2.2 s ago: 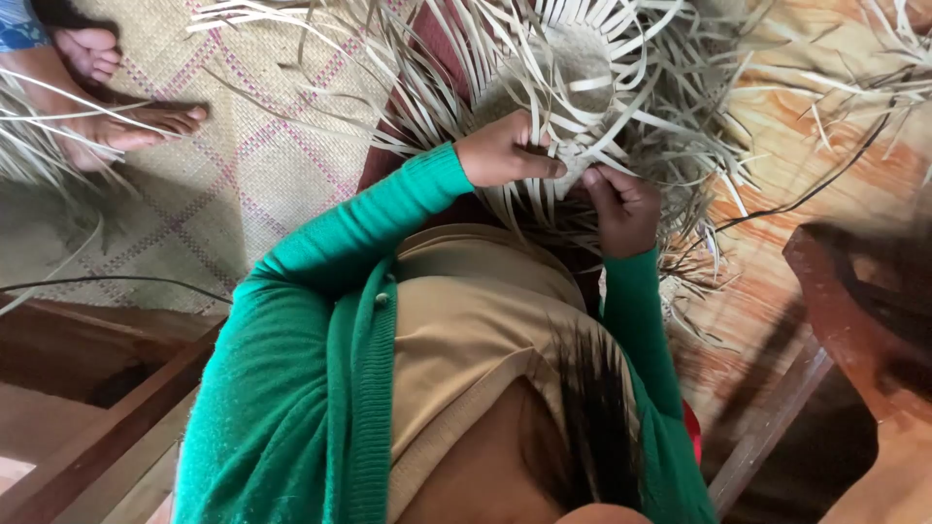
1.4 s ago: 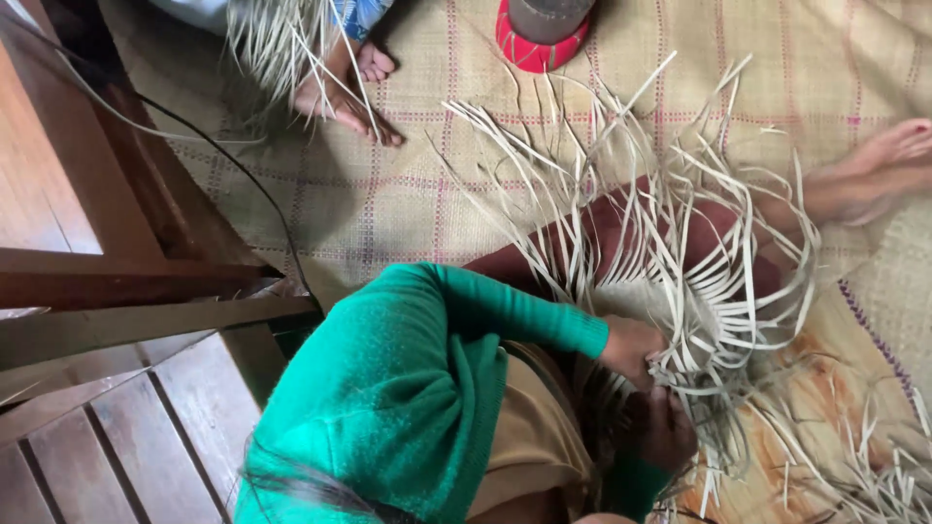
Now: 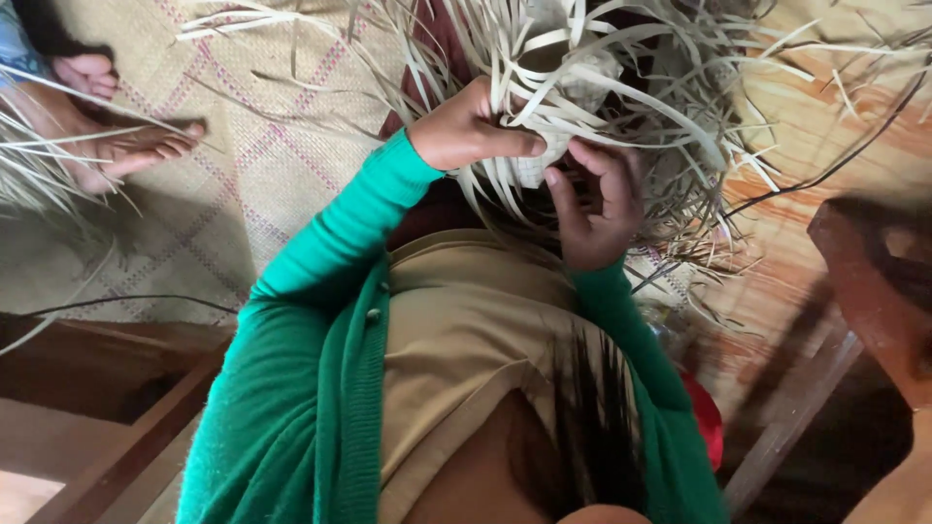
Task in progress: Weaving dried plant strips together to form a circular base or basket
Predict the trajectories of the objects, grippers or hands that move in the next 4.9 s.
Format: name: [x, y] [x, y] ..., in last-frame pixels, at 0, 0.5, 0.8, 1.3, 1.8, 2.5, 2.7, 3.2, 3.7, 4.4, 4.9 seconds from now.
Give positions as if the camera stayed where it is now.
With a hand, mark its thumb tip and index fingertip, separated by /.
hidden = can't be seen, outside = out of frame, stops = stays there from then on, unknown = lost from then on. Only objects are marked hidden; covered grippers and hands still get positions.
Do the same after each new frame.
partly woven basket of dried plant strips: [561, 90] [559, 93] [557, 94] [556, 94] [558, 94] [540, 74] stops
left hand: [533, 152]/[555, 127] [535, 151]/[556, 130] [537, 149]/[556, 132] [532, 151]/[556, 130] [548, 154]/[566, 143] [507, 123]/[502, 130] [531, 136]/[523, 142] [509, 131]/[488, 128] [509, 140]/[508, 138] [533, 146]/[538, 147] [538, 152]/[550, 148]
right hand: [549, 173]/[571, 147] [550, 179]/[555, 162] [549, 180]/[553, 158] [550, 184]/[550, 165] [560, 177]/[564, 147] [651, 209]/[654, 185] [634, 201]/[639, 169] [575, 180]/[568, 154] [593, 160]/[594, 136] [568, 173]/[578, 141] [560, 172]/[574, 149]

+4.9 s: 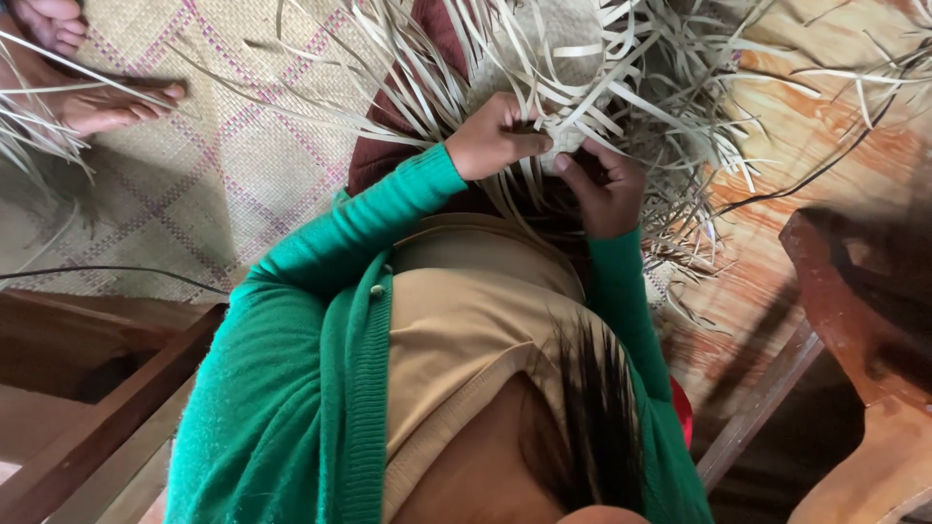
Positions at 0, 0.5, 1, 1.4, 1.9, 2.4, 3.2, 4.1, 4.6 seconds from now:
left hand: [545, 145]/[557, 142] [543, 149]/[560, 143] [539, 150]/[563, 131] [555, 154]/[570, 138] [566, 161]/[567, 157] [574, 165]/[557, 145] [528, 147]/[524, 142] [514, 139]/[514, 144] [516, 151]/[513, 145]
right hand: [564, 166]/[578, 144] [587, 130]/[607, 118] [618, 124]/[639, 98] [603, 101]/[598, 85] [611, 138]/[606, 117] [579, 172]/[581, 149] [557, 160]/[546, 148] [512, 153]/[519, 154] [517, 192]/[506, 194]

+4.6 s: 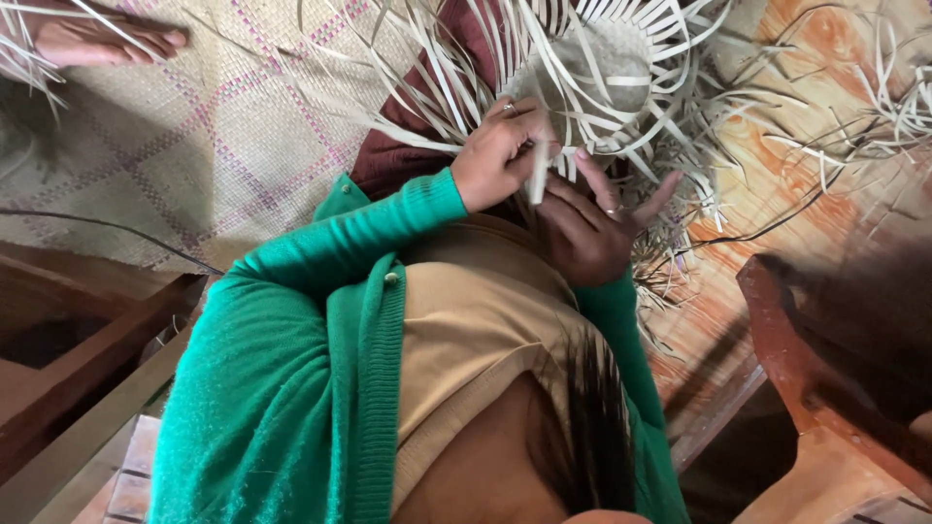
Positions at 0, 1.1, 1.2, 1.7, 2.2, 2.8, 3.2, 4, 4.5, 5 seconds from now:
left hand: [544, 157]/[545, 151] [569, 167]/[553, 160] [571, 169]/[555, 167] [552, 157]/[562, 165] [571, 153]/[553, 161] [583, 166]/[572, 154] [576, 156]/[572, 160] [577, 138]/[577, 133] [588, 155]/[581, 148] [592, 156]/[586, 151]
right hand: [543, 196]/[532, 197] [559, 179]/[567, 138] [570, 174]/[575, 147] [568, 167]/[580, 185] [576, 193]/[588, 199] [594, 168]/[590, 173] [641, 178]/[660, 136] [893, 253]/[882, 229] [576, 192]/[612, 177] [638, 258]/[658, 239]

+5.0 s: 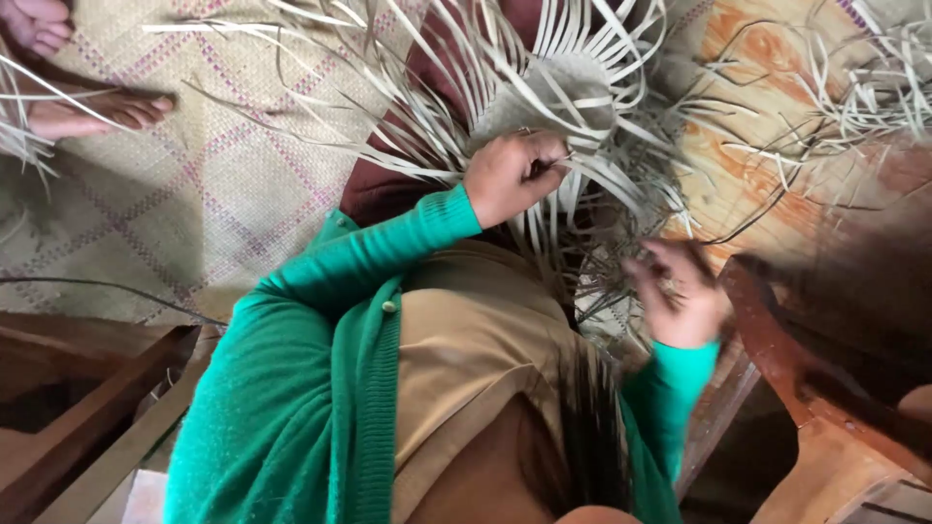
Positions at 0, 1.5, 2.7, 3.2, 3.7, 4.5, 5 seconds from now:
partly woven basket of dried plant strips: [553, 114] [564, 121] [538, 106] [518, 103] [530, 104] stops
left hand: [565, 170]/[559, 165] [533, 172]/[535, 174] [518, 156]/[535, 141] [491, 138]/[508, 122] [553, 201]/[582, 150] [531, 180]/[541, 137] [535, 174]/[543, 153]
right hand: [621, 262]/[637, 243] [588, 205]/[595, 196] [534, 174]/[594, 111] [554, 145]/[561, 98] [555, 152]/[545, 91] [552, 115]/[569, 96] [563, 126]/[564, 108]

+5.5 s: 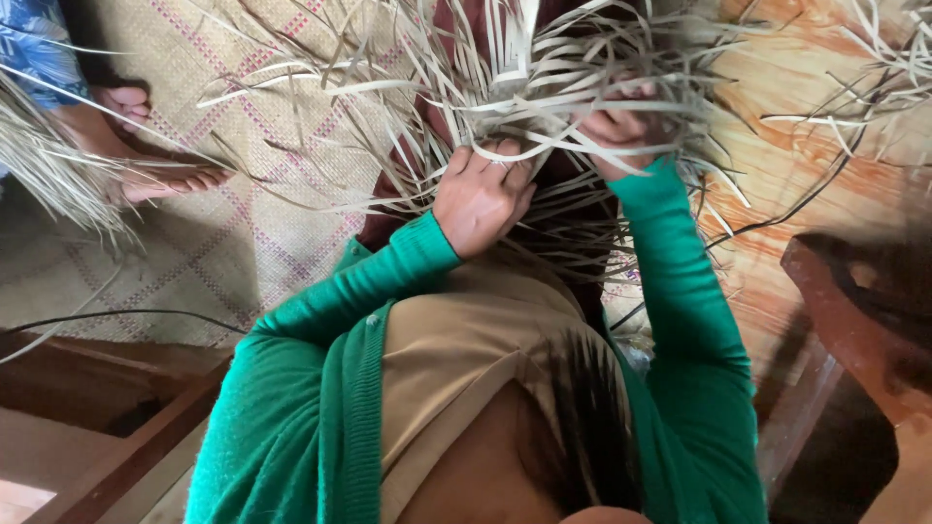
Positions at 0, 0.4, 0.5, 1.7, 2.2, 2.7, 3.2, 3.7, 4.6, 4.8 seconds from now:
partly woven basket of dried plant strips: [513, 109] [522, 111] [518, 116] [532, 109] [537, 108] [534, 112] [529, 108] [509, 113] [520, 114] [510, 121]
left hand: [529, 185]/[533, 150] [530, 197]/[531, 157] [528, 198]/[530, 152] [537, 196]/[536, 170] [466, 149]/[476, 140] [529, 154]/[529, 160] [532, 158]/[527, 146] [486, 42]/outside [519, 163]/[515, 141] [468, 155]/[468, 137]
right hand: [581, 110]/[571, 100] [572, 115]/[585, 88] [564, 134]/[562, 110] [613, 105]/[614, 96] [603, 154]/[574, 135] [564, 179]/[558, 167] [540, 148]/[540, 143] [533, 172]/[532, 161] [541, 167]/[537, 148] [539, 165]/[532, 155]

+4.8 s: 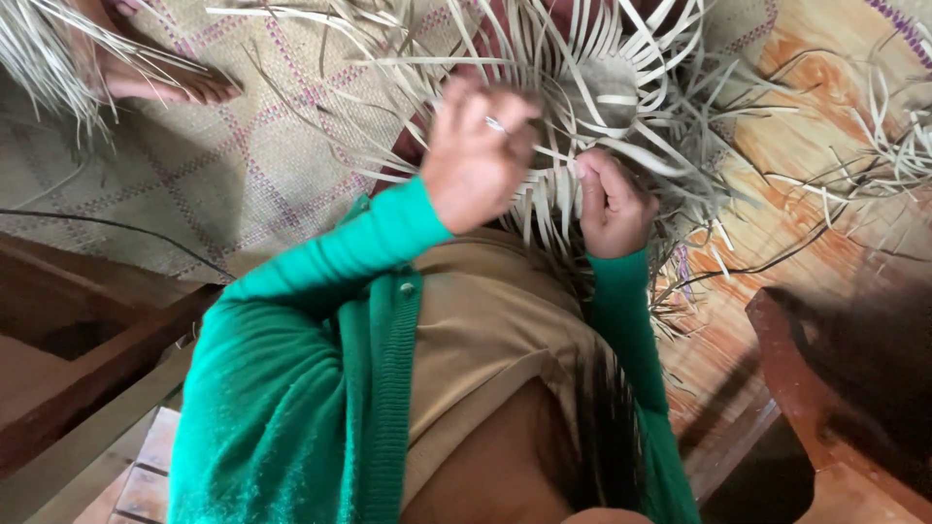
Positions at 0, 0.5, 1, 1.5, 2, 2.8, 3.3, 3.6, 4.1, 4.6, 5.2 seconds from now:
partly woven basket of dried plant strips: [575, 119] [579, 119] [588, 118] [591, 118] [600, 124] [599, 125] [592, 118] stops
left hand: [525, 142]/[531, 124] [513, 140]/[518, 138] [580, 158]/[580, 160] [597, 168]/[583, 168] [583, 165]/[574, 159] [565, 173]/[562, 177] [563, 177]/[560, 181] [565, 176]/[568, 178] [562, 177]/[566, 183] [574, 173]/[567, 181] [576, 176]/[572, 180]
right hand: [587, 170]/[583, 159] [606, 179]/[599, 160] [604, 167]/[592, 149] [612, 165]/[606, 157] [736, 109]/[697, 75] [592, 184]/[577, 183] [575, 196]/[587, 172] [569, 192]/[581, 157] [565, 193]/[569, 200] [572, 196]/[563, 184] [581, 160]/[596, 139]

